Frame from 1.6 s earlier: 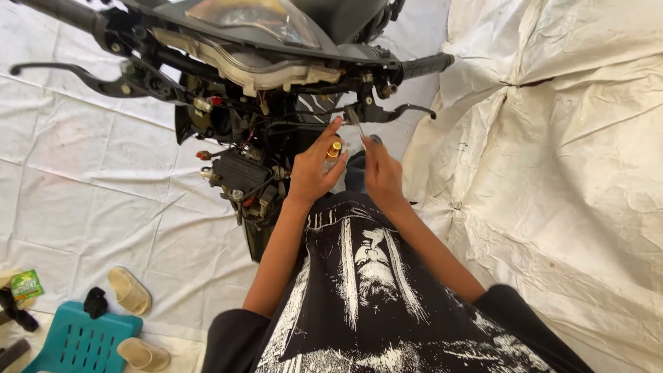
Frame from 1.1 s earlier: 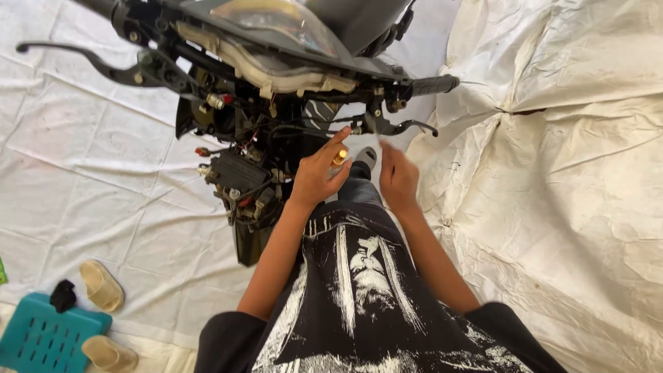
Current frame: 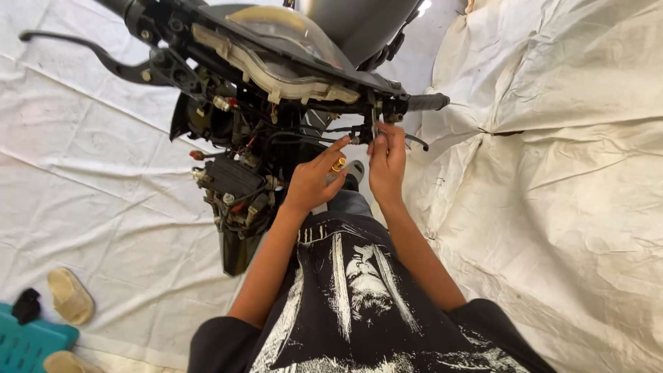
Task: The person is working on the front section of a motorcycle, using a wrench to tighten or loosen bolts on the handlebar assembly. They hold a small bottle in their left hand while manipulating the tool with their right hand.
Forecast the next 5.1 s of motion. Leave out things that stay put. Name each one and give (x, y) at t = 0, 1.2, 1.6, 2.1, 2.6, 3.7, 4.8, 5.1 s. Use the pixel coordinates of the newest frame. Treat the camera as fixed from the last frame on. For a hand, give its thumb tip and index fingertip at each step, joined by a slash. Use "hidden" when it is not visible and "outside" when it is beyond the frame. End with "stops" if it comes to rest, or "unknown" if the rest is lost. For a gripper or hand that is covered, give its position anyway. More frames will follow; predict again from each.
small thin-handled gray brush: (375, 122) (381, 116) (389, 117) (378, 123) (385, 129) (385, 119) (378, 104) (380, 109)
right hand: (383, 137)/(375, 126) (393, 129)/(384, 118) (403, 140)/(397, 130) (387, 147)/(384, 136) (394, 146)/(386, 130) (392, 126)/(394, 127) (391, 118)/(391, 121) (399, 118)/(385, 114)

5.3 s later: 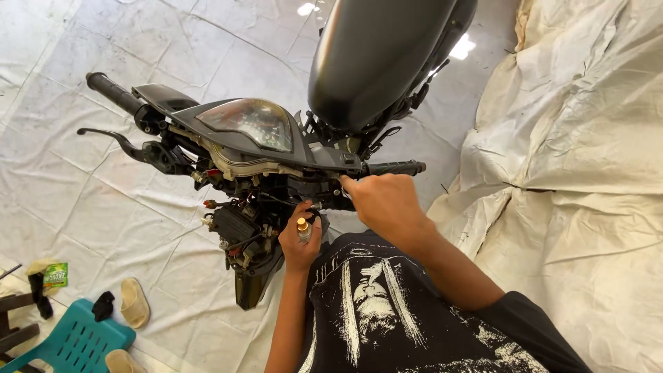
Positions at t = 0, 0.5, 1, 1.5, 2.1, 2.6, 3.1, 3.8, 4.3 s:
small thin-handled gray brush: (338, 177) (339, 177) (341, 177) (338, 177) (335, 178) (340, 189) (341, 198) (318, 193) (307, 188)
left hand: (318, 216)/(312, 216) (321, 216)/(315, 217) (322, 210)/(315, 211) (323, 210)/(316, 210) (321, 212)/(314, 209) (319, 215)/(314, 212) (315, 222)/(310, 218) (306, 226)/(305, 223) (302, 229)/(300, 224)
right hand: (361, 188)/(344, 178) (363, 193)/(348, 187) (366, 186)/(353, 182) (363, 188)/(339, 177) (351, 198)/(333, 178) (353, 211)/(342, 192) (347, 223)/(346, 206) (340, 213)/(324, 199) (327, 204)/(310, 191)

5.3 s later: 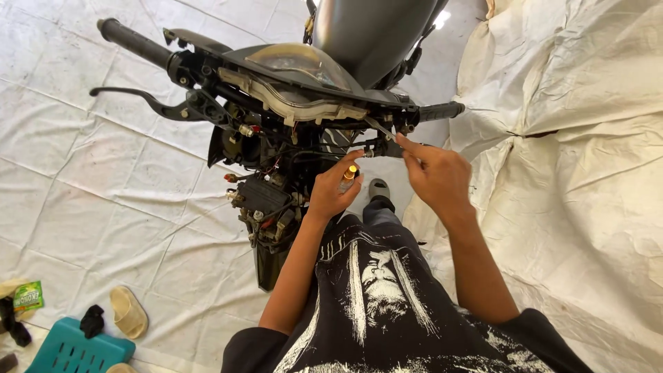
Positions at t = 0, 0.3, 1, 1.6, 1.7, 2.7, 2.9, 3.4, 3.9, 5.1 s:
small clear bottle with gold top: (349, 175) (349, 173) (352, 174) (350, 174) (349, 174) (328, 175) stops
small thin-handled gray brush: (384, 132) (385, 133) (389, 142) (392, 153) (388, 147) (368, 151) (378, 145) (394, 155) (383, 147) (372, 152)
left hand: (361, 174)/(359, 170) (361, 175)/(359, 170) (365, 176)/(360, 169) (362, 173)/(360, 169) (363, 173)/(360, 168) (340, 172)/(336, 164) (342, 172)/(338, 164) (341, 175)/(337, 168) (345, 174)/(341, 167) (344, 174)/(340, 163)
right hand: (408, 153)/(396, 138) (407, 154)/(396, 140) (402, 162)/(400, 148) (407, 178)/(401, 161) (400, 170)/(396, 153) (392, 168)/(381, 157) (400, 167)/(390, 151) (412, 181)/(407, 165) (399, 173)/(394, 156) (385, 176)/(382, 161)

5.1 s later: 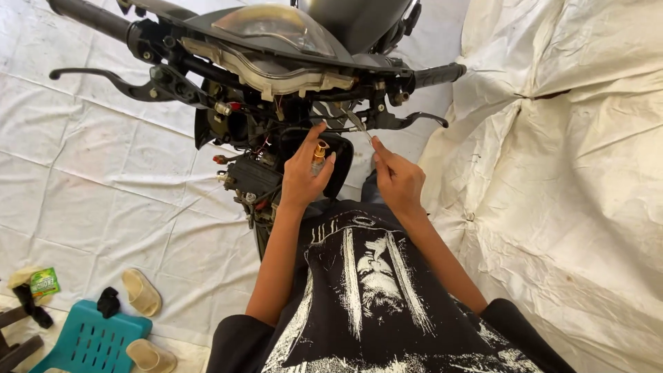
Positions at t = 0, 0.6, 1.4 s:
small clear bottle with gold top: (319, 154) (335, 161) (356, 169)
left hand: (334, 154)/(329, 142) (352, 165)/(349, 151) (369, 166)/(362, 150)

